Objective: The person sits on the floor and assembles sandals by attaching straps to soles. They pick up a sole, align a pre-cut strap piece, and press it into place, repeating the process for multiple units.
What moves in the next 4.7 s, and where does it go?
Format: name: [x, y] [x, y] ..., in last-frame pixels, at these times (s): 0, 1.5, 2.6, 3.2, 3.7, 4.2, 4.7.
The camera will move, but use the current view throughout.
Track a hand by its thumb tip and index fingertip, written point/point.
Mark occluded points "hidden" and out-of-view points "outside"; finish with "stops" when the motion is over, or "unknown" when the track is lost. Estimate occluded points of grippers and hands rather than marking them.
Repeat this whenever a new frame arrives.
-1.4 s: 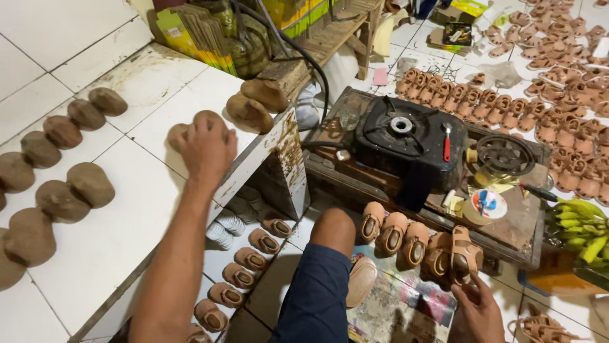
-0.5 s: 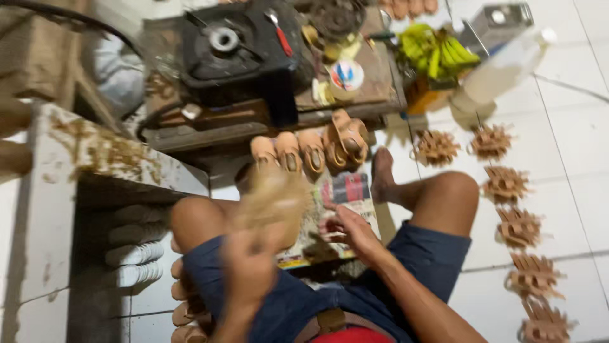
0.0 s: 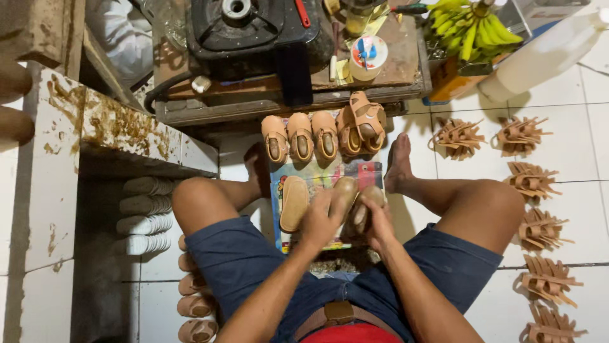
brown wooden shoe last: [343, 198] [339, 174] [389, 256] [362, 236] [296, 181] [244, 139] [368, 223]
brown wooden shoe last: [364, 210] hidden [348, 201] stops
tan sandal upper with fanned straps: [458, 138] [458, 138] [458, 138] [458, 138] [458, 138] [474, 135] [530, 125]
tan oval insole: [293, 202] [331, 163] [376, 245] [340, 238] [273, 199] [216, 165] hidden
left hand: [349, 188]/[342, 175] [365, 207]/[327, 164] [394, 290]/[377, 202] [366, 266]/[343, 193] unknown
right hand: [358, 183]/[366, 179] [352, 209]/[364, 168] [417, 222]/[381, 204] [389, 217]/[368, 205] [452, 137]/[515, 109] [444, 122]/[473, 98] [576, 146]/[574, 130]

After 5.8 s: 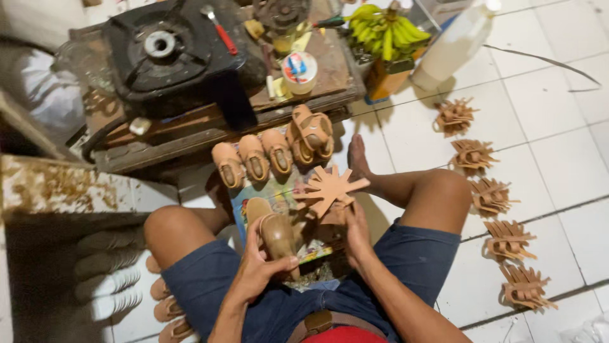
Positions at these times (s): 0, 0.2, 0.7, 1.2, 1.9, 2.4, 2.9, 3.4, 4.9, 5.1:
brown wooden shoe last: [279, 242] [286, 242] [287, 243] [294, 249] [334, 243] [288, 198] [303, 203] [308, 201] [366, 290] [298, 241]
tan sandal upper with fanned straps: [332, 191] [329, 200] [329, 208] [320, 202] [315, 196] [353, 147] [340, 183] [345, 185] [397, 291] [347, 266]
tan sandal upper with fanned straps: [335, 210] [342, 211] [346, 223] [326, 216] [320, 212] [313, 208] stops
tan oval insole: [275, 234] [282, 233] [283, 235] [290, 240] [291, 215] [292, 195] [297, 194] [303, 192] [366, 278] [301, 232]
left hand: [295, 260]/[268, 215] [300, 265]/[273, 215] [297, 264]/[272, 215] [302, 272]/[278, 217] [342, 269]/[332, 223] [294, 214]/[270, 167] [325, 245]/[275, 171] [326, 238]/[283, 170] outside/[361, 249] [317, 282]/[280, 197]
right hand: [344, 200]/[347, 190] [352, 194]/[357, 181] [342, 228]/[359, 209] [340, 228]/[334, 211] [326, 173]/[324, 174] [360, 181]/[363, 181] [324, 228]/[338, 201] [326, 228]/[340, 201] [395, 264]/[340, 259] [336, 225]/[321, 217]

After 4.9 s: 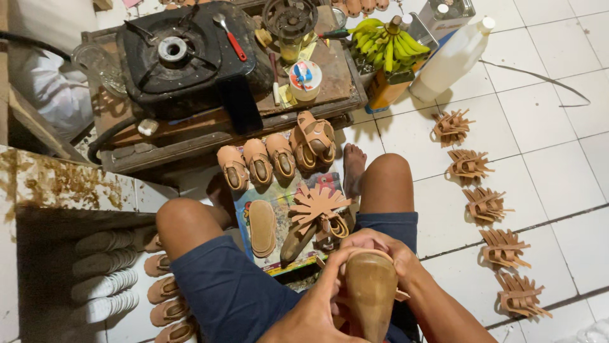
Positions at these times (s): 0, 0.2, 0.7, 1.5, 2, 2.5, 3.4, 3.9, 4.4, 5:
brown wooden shoe last: [371, 291] [308, 240] [305, 210] [255, 192] [263, 215] [257, 217] [294, 238] [303, 243] [304, 267] [311, 281]
tan sandal upper with fanned straps: [400, 293] [349, 270] [342, 194] [320, 207] [352, 164] [293, 211] [273, 217] [280, 211] [305, 246] [310, 257]
tan oval insole: [371, 278] [310, 231] [300, 202] [258, 189] hidden hidden hidden hidden hidden hidden
left hand: outside/[367, 250] [326, 279]/[289, 198] [327, 250]/[275, 184] [264, 204]/[232, 171] [274, 223]/[244, 193] [252, 227]/[237, 200] [297, 245]/[291, 221] [304, 241]/[306, 222] [321, 290]/[320, 247] [321, 306]/[323, 265]
right hand: [399, 265]/[344, 261] [340, 227]/[325, 220] [323, 239]/[338, 208] [331, 217]/[331, 210] [366, 206]/[368, 206] [307, 258]/[307, 247] [303, 253]/[304, 246] [297, 266]/[310, 230] [322, 253]/[326, 245] [324, 263]/[327, 259]

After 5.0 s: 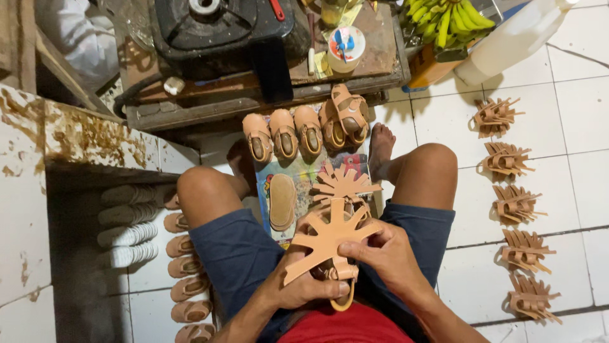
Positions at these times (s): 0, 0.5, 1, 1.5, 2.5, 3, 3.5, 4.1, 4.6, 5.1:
brown wooden shoe last: [333, 265] [339, 326] [334, 323] [330, 287] [333, 336] [334, 336] stops
tan sandal upper with fanned straps: [334, 240] [340, 317] [336, 308] [330, 262] [332, 311] stops
left hand: [343, 291]/[347, 250] outside/[346, 282] [349, 339]/[334, 269] [338, 316]/[322, 240] outside/[328, 282] outside/[319, 295] [325, 321]/[322, 291] stops
right hand: [347, 247]/[350, 243] [352, 334]/[353, 315] [345, 320]/[363, 285] [339, 268]/[331, 243] [338, 322]/[335, 294] [341, 322]/[338, 293] [343, 323]/[335, 297] [339, 320]/[330, 289] [343, 320]/[334, 292] [341, 321]/[333, 296]

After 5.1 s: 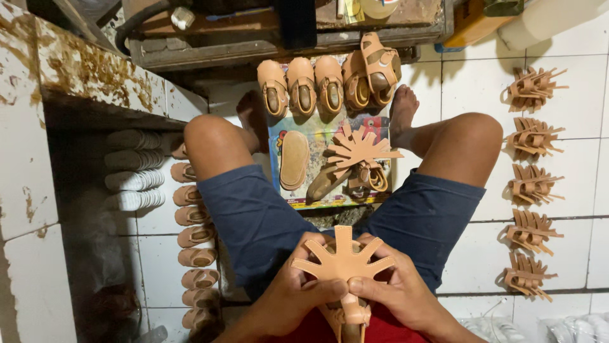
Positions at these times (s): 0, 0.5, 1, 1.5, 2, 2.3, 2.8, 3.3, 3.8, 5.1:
left hand: [340, 285]/[335, 250] [342, 287]/[334, 251] [344, 289]/[337, 255] [343, 294]/[336, 256] [350, 296]/[342, 255] [347, 296]/[340, 255] [350, 298]/[341, 254] [349, 295]/[342, 249] [343, 292]/[337, 255] [345, 298]/[339, 259]
right hand: [352, 283]/[345, 257] [354, 284]/[346, 255] [354, 287]/[347, 260] [355, 287]/[348, 258] [381, 246]/[345, 242] [366, 263]/[337, 242] [371, 254]/[332, 240] [363, 304]/[359, 240] [356, 288]/[345, 265] [359, 292]/[346, 261]

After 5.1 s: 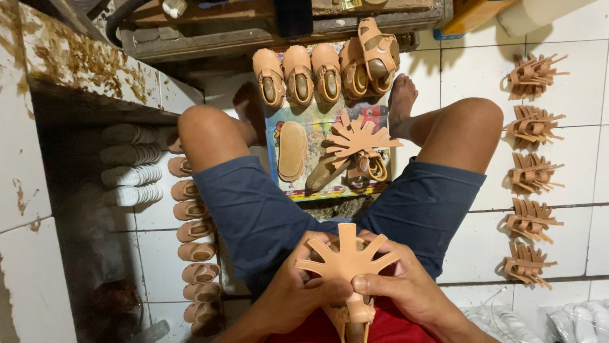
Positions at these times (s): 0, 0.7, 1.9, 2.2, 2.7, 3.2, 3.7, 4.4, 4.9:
brown wooden shoe last: [351, 293] [328, 301] [322, 299] [319, 298] [311, 302] [349, 291] [368, 295] [361, 285] [355, 282]
tan sandal upper with fanned straps: [348, 267] [323, 282] [315, 278] [312, 278] [304, 290] [348, 267] [374, 276] [369, 256] [359, 253]
left hand: [345, 286]/[338, 249] [321, 302]/[313, 252] [311, 291]/[303, 244] [306, 287]/[302, 243] [307, 302]/[310, 255] [341, 293]/[335, 248] [358, 296]/[355, 255] [335, 251]/[342, 248] [324, 252]/[331, 248]
right hand: [358, 280]/[345, 251] [348, 284]/[342, 268] [353, 274]/[346, 279] [351, 275]/[335, 277] [334, 292]/[322, 262] [386, 293]/[365, 219] [390, 291]/[367, 256] [383, 260]/[368, 228] [369, 256]/[354, 223]

